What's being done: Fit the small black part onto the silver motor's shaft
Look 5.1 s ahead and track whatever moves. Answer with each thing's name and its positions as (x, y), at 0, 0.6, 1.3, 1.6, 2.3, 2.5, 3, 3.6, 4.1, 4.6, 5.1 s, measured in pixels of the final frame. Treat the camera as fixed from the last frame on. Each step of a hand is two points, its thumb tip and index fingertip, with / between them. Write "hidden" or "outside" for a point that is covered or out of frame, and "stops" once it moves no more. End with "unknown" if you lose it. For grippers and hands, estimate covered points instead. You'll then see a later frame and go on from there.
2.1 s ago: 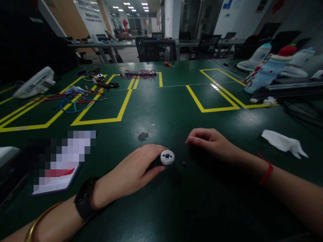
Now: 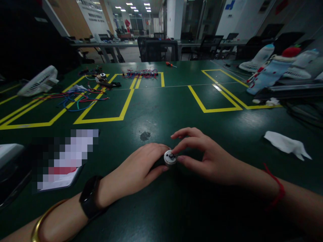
small black ring-shaped part: (172, 155) (171, 156) (171, 156) (171, 156) (170, 155) (178, 146) (186, 164) stops
right hand: (181, 160)/(173, 156) (194, 134)/(194, 137) (193, 136)/(194, 139) (187, 148)/(187, 150) (174, 158)/(170, 155) (183, 149)/(179, 147) (190, 168)/(187, 165) (191, 165)/(186, 163) (194, 140)/(195, 144) (192, 146)/(191, 147) (192, 140)/(198, 149)

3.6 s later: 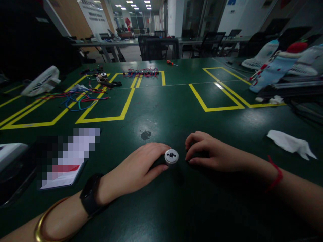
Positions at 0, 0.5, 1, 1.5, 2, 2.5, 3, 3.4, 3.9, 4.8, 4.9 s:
small black ring-shaped part: (188, 161) (189, 162) (189, 162) (189, 162) (189, 162) (173, 151) (172, 154) stops
right hand: (192, 164)/(187, 163) (195, 140)/(196, 144) (193, 145)/(192, 146) (193, 139)/(199, 149) (194, 168)/(188, 160) (177, 155)/(174, 150) (180, 158)/(173, 155) (195, 138)/(193, 137) (199, 127)/(196, 137) (187, 146)/(178, 139) (184, 152)/(173, 145)

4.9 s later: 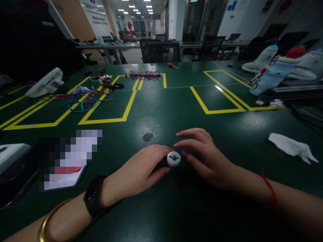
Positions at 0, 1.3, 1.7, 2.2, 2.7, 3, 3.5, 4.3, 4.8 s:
small black ring-shaped part: (174, 157) (189, 164) (190, 165) (190, 165) (189, 166) (175, 151) (175, 157) stops
right hand: (186, 155)/(176, 147) (193, 167)/(188, 166) (196, 134)/(194, 136) (192, 141)/(190, 143) (193, 170)/(190, 167) (180, 156)/(175, 151) (187, 156)/(177, 157) (200, 134)/(198, 134) (199, 134)/(197, 134)

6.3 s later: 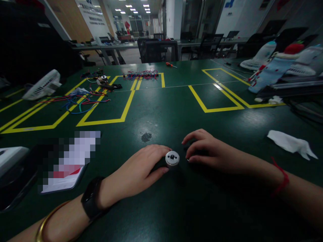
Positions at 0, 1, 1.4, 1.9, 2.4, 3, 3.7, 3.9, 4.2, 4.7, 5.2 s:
small black ring-shaped part: (188, 160) (189, 164) (189, 164) (189, 164) (175, 150) (172, 157) stops
right hand: (191, 163)/(188, 162) (194, 133)/(191, 137) (191, 141)/(187, 141) (192, 166)/(187, 155) (180, 154)/(176, 149) (178, 160)/(172, 157) (195, 133)/(194, 139) (196, 133)/(195, 140) (197, 129)/(195, 140) (199, 128)/(193, 140) (187, 149)/(183, 152)

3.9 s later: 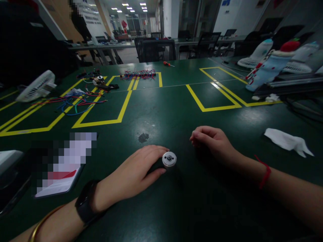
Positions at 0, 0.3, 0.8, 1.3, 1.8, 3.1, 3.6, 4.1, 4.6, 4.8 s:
small black ring-shaped part: (169, 158) (169, 158) (169, 158) (169, 158) (168, 158) (188, 163) stops
right hand: (192, 133)/(192, 140) (194, 129)/(192, 139) (195, 127)/(190, 140) (184, 149)/(181, 152) (173, 161)/(169, 158) (193, 146)/(191, 146) (193, 138)/(193, 140) (192, 137)/(192, 139) (193, 154)/(187, 151) (191, 168)/(187, 163)

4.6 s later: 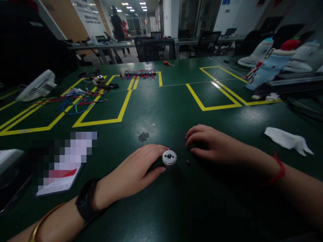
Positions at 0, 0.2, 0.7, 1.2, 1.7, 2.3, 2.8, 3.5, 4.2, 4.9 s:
small black ring-shaped part: (188, 161) (185, 162) (168, 154) (170, 155) (169, 156) (169, 156) (169, 156) (169, 156) (176, 143) (186, 161)
right hand: (193, 153)/(187, 150) (192, 166)/(187, 161) (172, 158)/(168, 152) (180, 159)/(173, 157) (195, 124)/(193, 132) (193, 125)/(192, 132) (192, 126)/(191, 133) (191, 127)/(190, 134) (180, 147)/(177, 145) (189, 164)/(186, 163)

